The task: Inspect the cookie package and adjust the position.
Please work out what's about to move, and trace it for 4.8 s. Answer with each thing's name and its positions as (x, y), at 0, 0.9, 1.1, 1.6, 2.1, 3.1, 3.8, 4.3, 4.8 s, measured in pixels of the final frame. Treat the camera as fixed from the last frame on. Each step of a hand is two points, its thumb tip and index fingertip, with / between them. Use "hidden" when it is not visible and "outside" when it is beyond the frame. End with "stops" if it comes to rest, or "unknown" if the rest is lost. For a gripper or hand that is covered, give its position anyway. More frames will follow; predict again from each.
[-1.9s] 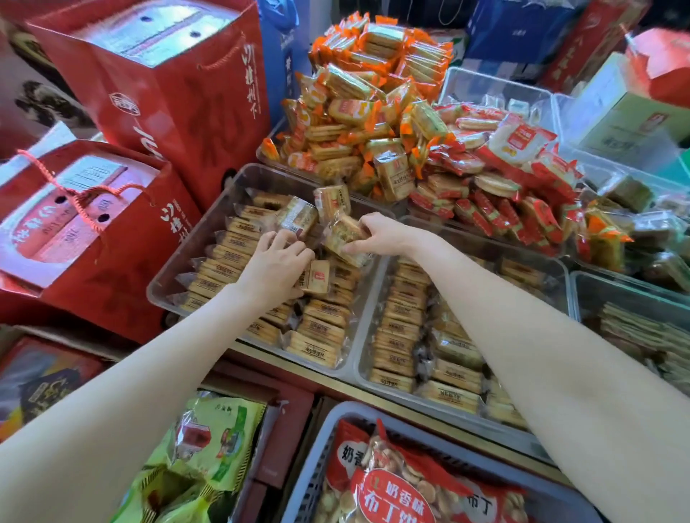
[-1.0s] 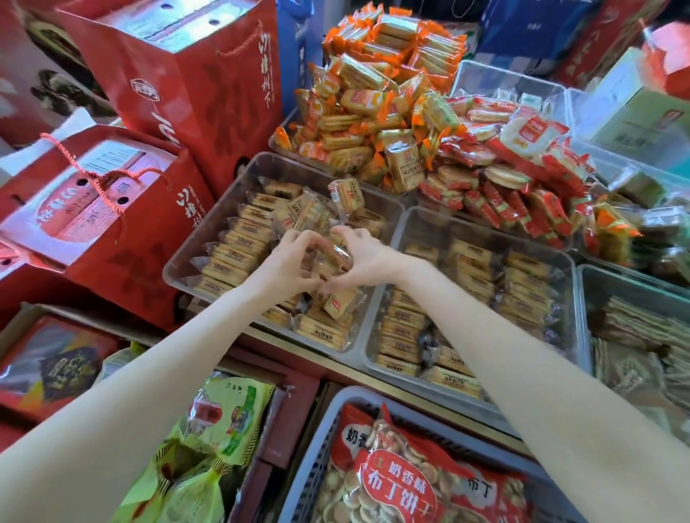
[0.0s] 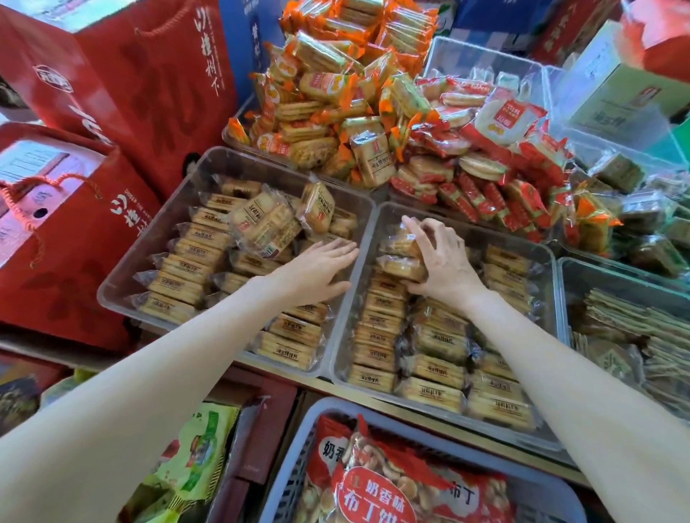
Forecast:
stack of wrapped cookie packs: (402, 257) (375, 268) (375, 268) (375, 268) hidden hidden hidden hidden hidden
bunch of wrapped cookie packs: (264, 223) (268, 219) (273, 222) (280, 240) (409, 248) (383, 315) (383, 315) hidden hidden
clear-wrapped cookie pack: (316, 207) (303, 220) (312, 220) (288, 259) (416, 225) hidden hidden hidden hidden
left hand: (351, 280)/(360, 241) (277, 247)/(235, 193) (276, 241)/(242, 209) (278, 253)/(267, 211) (321, 268)/(327, 237) (336, 312)/(360, 280) (278, 332)/(287, 331) (398, 373)/(411, 339) (415, 380)/(430, 359)
right hand: (404, 286)/(406, 216) (328, 211)/(286, 193) (337, 218)/(316, 207) (306, 271)/(259, 194) (393, 264)/(437, 205) (382, 310)/(397, 262) (423, 393)/(429, 360) (438, 394)/(430, 338) (447, 397)/(442, 359)

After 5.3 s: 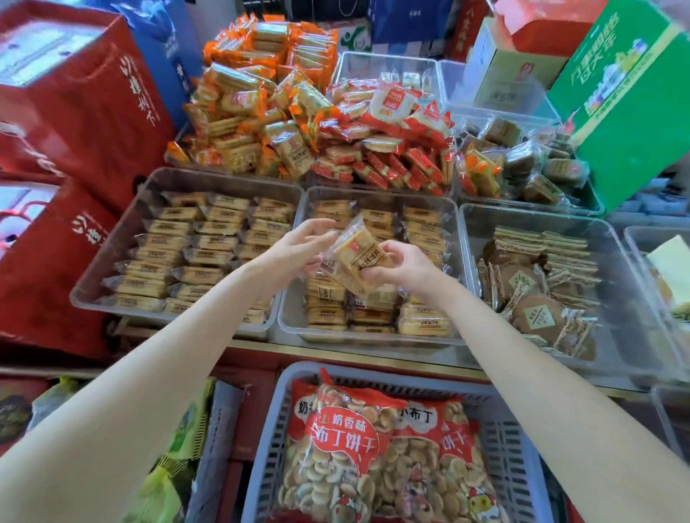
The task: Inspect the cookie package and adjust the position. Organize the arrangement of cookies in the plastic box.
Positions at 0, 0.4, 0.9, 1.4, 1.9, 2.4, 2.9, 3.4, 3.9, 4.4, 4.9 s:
clear-wrapped cookie pack with barcode: (339, 266) (319, 239) (239, 213) (241, 217) (257, 214) (264, 212) (236, 240) (287, 206) (263, 217) (252, 212) (243, 211)
cookie pack with red logo: (361, 252) (401, 211) (313, 215) (316, 234) (321, 247) (321, 247) (312, 229) (321, 247) (321, 247) (321, 247) hidden
greenish wrapped cookie pack: hidden hidden hidden (364, 291) (364, 291) (364, 291) (364, 291) (364, 291) (364, 291) (365, 291) (240, 247)
left hand: (337, 234)/(340, 226) (309, 239)/(303, 216) (235, 229)/(227, 213) (240, 231)/(239, 211) (247, 207)/(245, 209) (269, 236)/(258, 206) (242, 267)/(228, 237) (283, 217)/(282, 208) (249, 222)/(248, 221) (261, 234)/(262, 216) (336, 248)/(341, 219)
right hand: (360, 275)/(363, 259) (395, 227)/(396, 219) (313, 232)/(321, 204) (319, 233)/(337, 221) (308, 215)/(306, 212) (322, 210)/(318, 210) (310, 251)/(308, 216) (323, 205)/(324, 203) (314, 228)/(316, 223) (375, 300)/(373, 264) (381, 271)/(380, 232)

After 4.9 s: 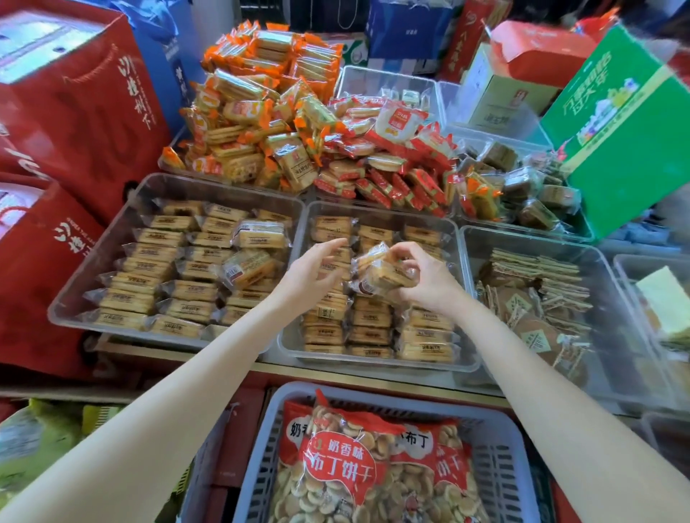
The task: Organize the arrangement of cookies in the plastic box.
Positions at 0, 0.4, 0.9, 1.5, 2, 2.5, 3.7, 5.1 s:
tan wrapped cookie pack: (372, 262) (350, 241) (329, 243) (330, 257) (329, 253) (316, 242) (297, 232) (297, 232)
tan wrapped cookie pack: (390, 276) (409, 236) (392, 225) (344, 228) (325, 224) (319, 223) (292, 215) (292, 215)
small stack of tan cookie packs: hidden hidden hidden hidden hidden (372, 285) (389, 230) (386, 196)
left hand: (341, 269)/(346, 238) (329, 241)/(331, 228) (299, 233)/(307, 230) (304, 219)/(320, 229) (319, 226)/(329, 220) (321, 232)/(305, 204) (358, 220)/(364, 194) (342, 179)/(347, 185)
right hand: (386, 293)/(385, 253) (418, 236)/(412, 233) (402, 247)/(412, 231) (359, 237)/(368, 224) (365, 215)/(360, 217) (372, 225)/(374, 228) (396, 253)/(404, 208) (398, 210)/(394, 187)

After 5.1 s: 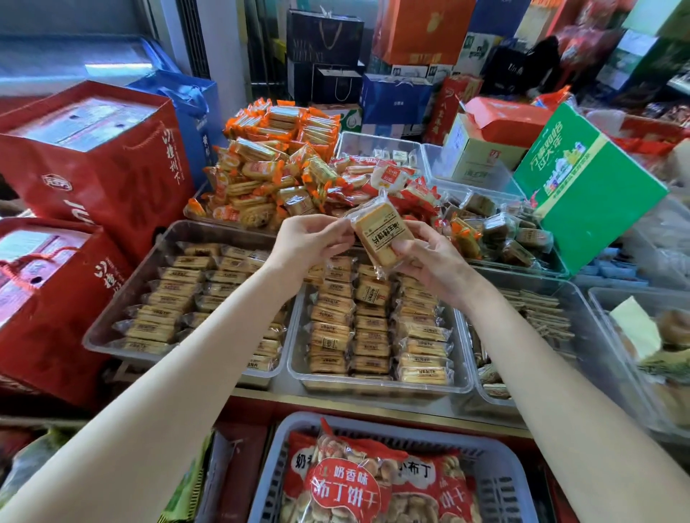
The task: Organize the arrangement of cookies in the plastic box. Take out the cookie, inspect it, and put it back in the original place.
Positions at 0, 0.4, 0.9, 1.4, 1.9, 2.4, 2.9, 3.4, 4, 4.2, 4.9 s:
small stack of tan cookie packs: (382, 233) (380, 245) (366, 240) (346, 255) (350, 322) (331, 351) (328, 359) stops
pair of tan cookie packs: (373, 291) (373, 291) (373, 291) (373, 291) (373, 291) (373, 291) (368, 285) (385, 272) (395, 256) (386, 258) (392, 235)
left hand: (346, 221)/(350, 225) (344, 250)/(344, 254) (366, 269)/(358, 222) (345, 282)/(334, 238) (347, 344)/(348, 293) (324, 350)/(345, 314) (323, 341)/(341, 324) (353, 270)/(355, 254) (359, 239)/(355, 239) (357, 233)/(358, 224) (366, 227)/(366, 227)
right hand: (392, 244)/(388, 228) (382, 263)/(392, 222) (389, 250)/(393, 217) (371, 248)/(374, 232) (361, 319)/(358, 304) (365, 330)/(359, 326) (382, 294)/(373, 262) (387, 293)/(392, 262) (403, 274)/(400, 249) (400, 277)/(395, 244) (396, 248)/(401, 221)

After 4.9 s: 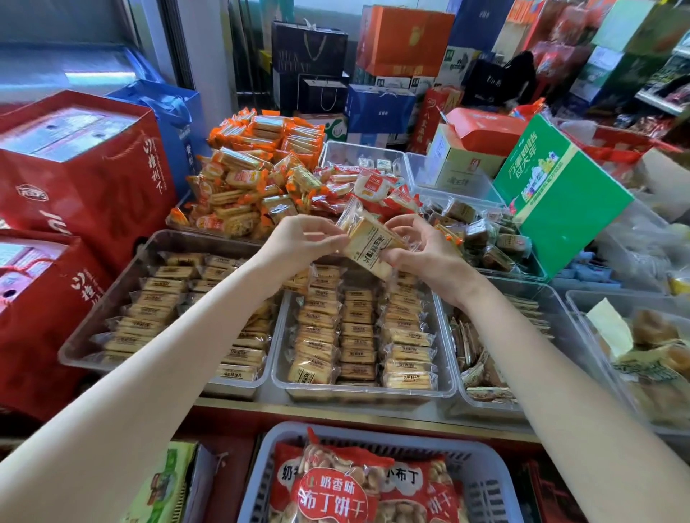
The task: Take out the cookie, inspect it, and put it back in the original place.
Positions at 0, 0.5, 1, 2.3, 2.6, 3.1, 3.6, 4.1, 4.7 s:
pair of tan cookie packs: (372, 243) (362, 264) (354, 257) (461, 284) (464, 316) stops
bundle of tan cookie packs: hidden hidden hidden hidden hidden (352, 307) (352, 307) (351, 296) (367, 265)
left hand: (348, 235)/(347, 235) (361, 275)/(363, 214) (354, 277)/(353, 254) (354, 304)/(360, 291) (355, 320)/(359, 310) (335, 299)/(346, 272) (341, 291)/(337, 269) (337, 295)/(334, 273) (325, 262)/(315, 244)
right hand: (376, 255)/(381, 229) (366, 269)/(370, 237) (389, 225)/(379, 227) (457, 287)/(482, 278) (452, 323)/(478, 315) (362, 294)/(354, 287) (368, 296)/(363, 295) (357, 308)/(359, 278) (367, 274)/(377, 250)

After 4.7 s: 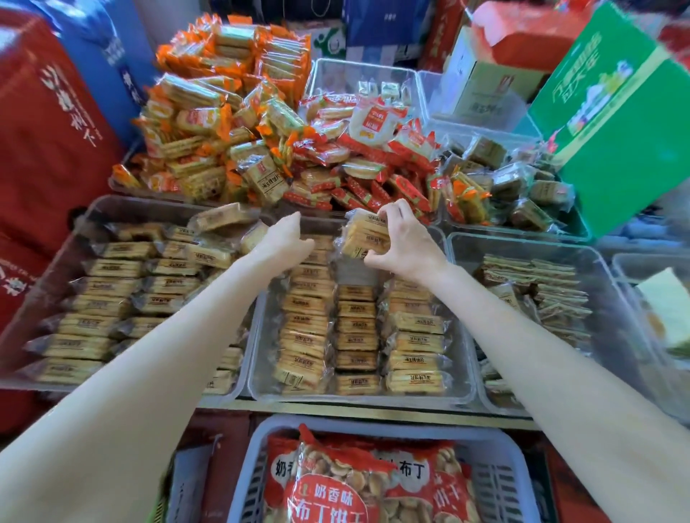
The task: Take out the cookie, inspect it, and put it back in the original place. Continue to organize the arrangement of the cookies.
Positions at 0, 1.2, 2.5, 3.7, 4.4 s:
bundle of tan cookie packs: (365, 235) (336, 232) (373, 254) (346, 237) (344, 239)
left hand: (310, 236)/(298, 211) (326, 277)/(313, 235) (317, 238)/(315, 232) (341, 302)/(346, 224) (323, 288)/(329, 203)
right hand: (365, 251)/(378, 217) (394, 251)/(399, 252) (375, 313)/(381, 223) (407, 244)/(402, 221) (402, 222)/(397, 212)

